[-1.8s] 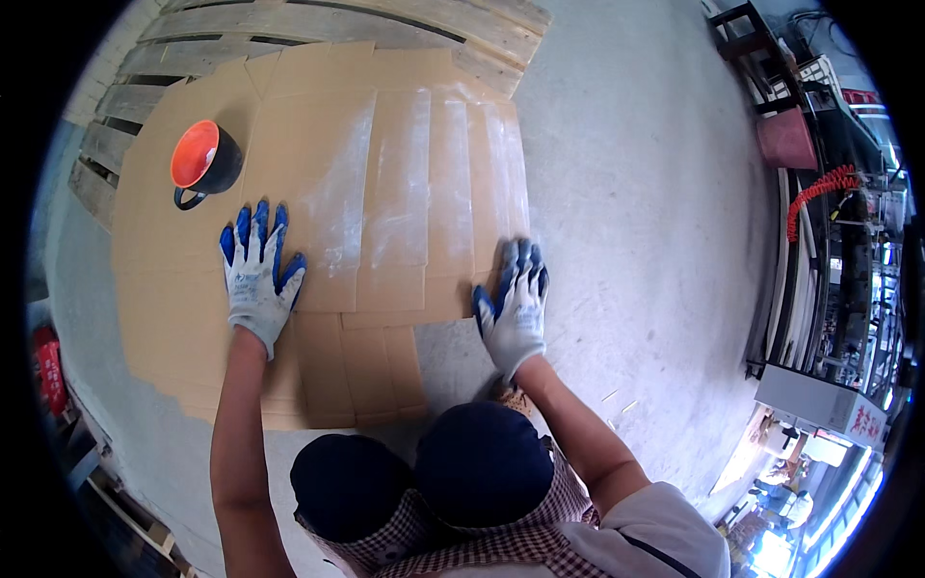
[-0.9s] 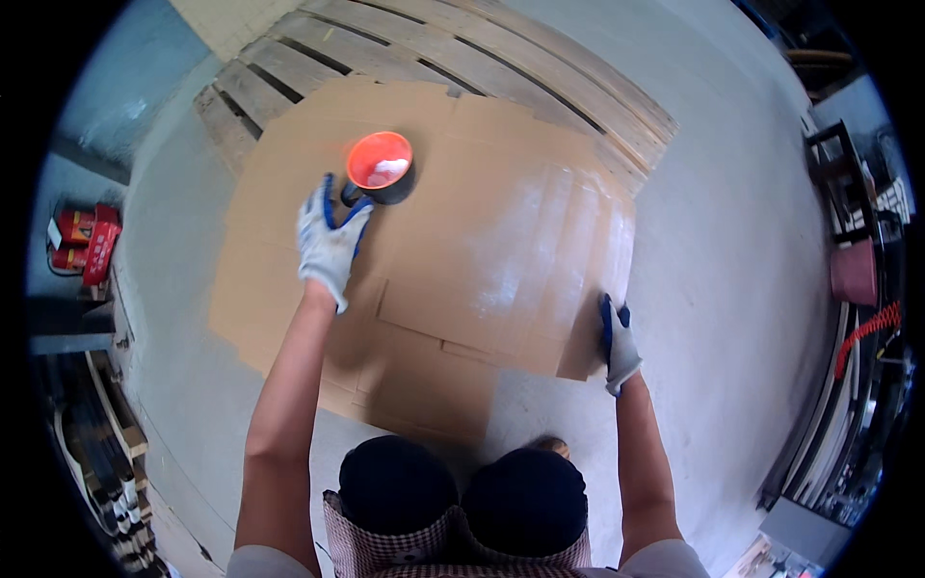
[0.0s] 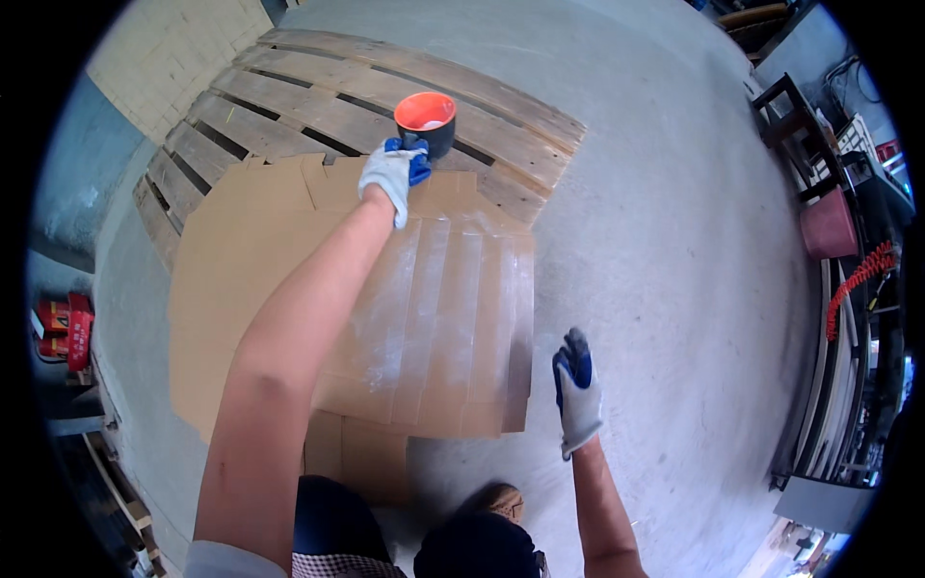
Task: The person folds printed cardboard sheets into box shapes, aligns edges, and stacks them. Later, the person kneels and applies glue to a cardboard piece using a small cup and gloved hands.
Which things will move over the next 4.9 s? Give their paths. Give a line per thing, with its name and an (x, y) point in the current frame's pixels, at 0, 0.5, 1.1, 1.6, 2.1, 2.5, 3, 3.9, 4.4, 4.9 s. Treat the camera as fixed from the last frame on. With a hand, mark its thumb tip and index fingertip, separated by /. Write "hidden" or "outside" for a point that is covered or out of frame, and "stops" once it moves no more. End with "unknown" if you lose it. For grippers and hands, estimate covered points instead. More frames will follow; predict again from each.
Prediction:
black cup with orange inside: (426, 124) (421, 142) stops
bundle of flat brown cardboard sheets: (354, 311) (354, 311) (330, 308) (292, 332) (141, 231) (112, 337) (142, 421) (137, 394) (128, 384) (144, 353)
left hand: (423, 151)/(418, 147) (189, 266)/(168, 270) (185, 321)/(189, 312) (158, 401)/(162, 386) (79, 425)/(74, 404) unknown
right hand: (555, 360)/(574, 332) (545, 345)/(528, 336) (411, 355)/(433, 337) (360, 410)/(372, 389) (209, 332)/(212, 285) (165, 389)/(160, 361) (179, 429)/(173, 402) (163, 403)/(157, 379) (155, 401)/(155, 389) (161, 334)/(164, 322)

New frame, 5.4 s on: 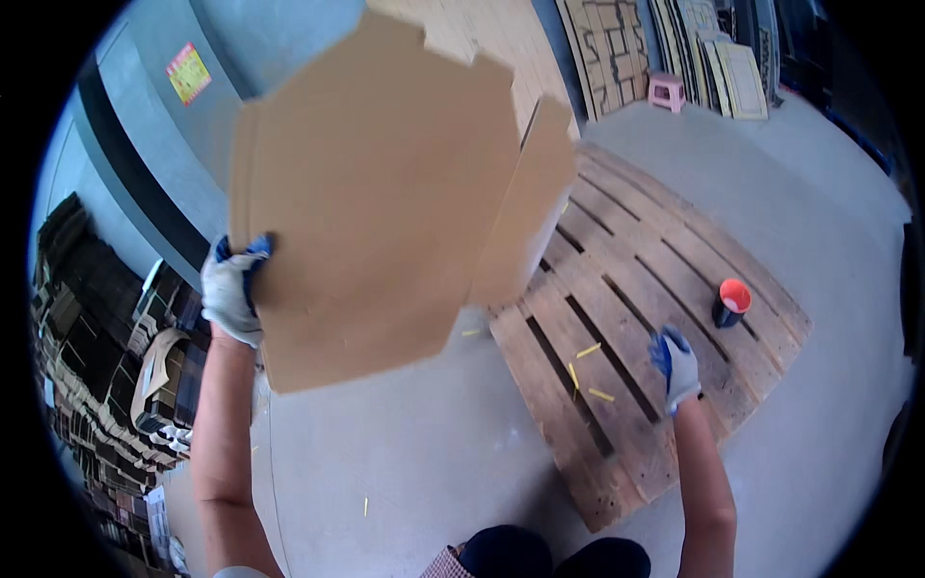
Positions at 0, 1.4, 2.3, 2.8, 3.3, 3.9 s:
black cup with orange inside: (731, 302) (699, 344) (164, 563) (152, 339) (152, 277) (126, 278)
bundle of flat brown cardboard sheets: (397, 202) (350, 279) hidden (51, 379) (66, 306) (154, 311)
left hand: (258, 259)/(253, 235) (210, 290)/(208, 270) unknown
right hand: (663, 343)/(661, 334) (698, 360)/(692, 362) unknown

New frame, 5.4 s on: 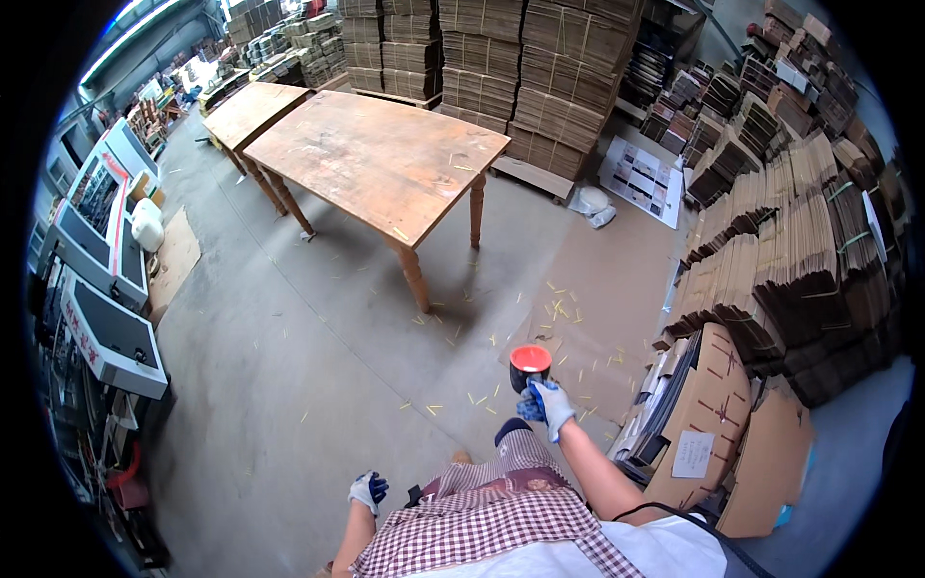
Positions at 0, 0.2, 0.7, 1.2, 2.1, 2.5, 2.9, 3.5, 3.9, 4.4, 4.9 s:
black cup with orange inside: (530, 367) (523, 277) (508, 164) (557, 186) (562, 175) (569, 178) stops
left hand: (371, 469)/(379, 472) (380, 419)/(388, 422) (405, 332)/(412, 336) (486, 119)/(482, 113) (510, 117)/(500, 105) (506, 114)/(489, 108) (500, 140)/(495, 145) (345, 230)/(350, 243) (251, 259)/(257, 265) (212, 198)/(224, 198) (256, 138)/(268, 133)
right hand: (533, 381)/(527, 388) (522, 284)/(520, 290) (507, 155)/(504, 159) (553, 168)/(553, 171) (558, 167)/(557, 168) (548, 171)/(547, 175) (511, 138)/(501, 146) (374, 213)/(364, 232) (285, 242)/(279, 263) (234, 211)/(239, 212) (267, 141)/(268, 150)

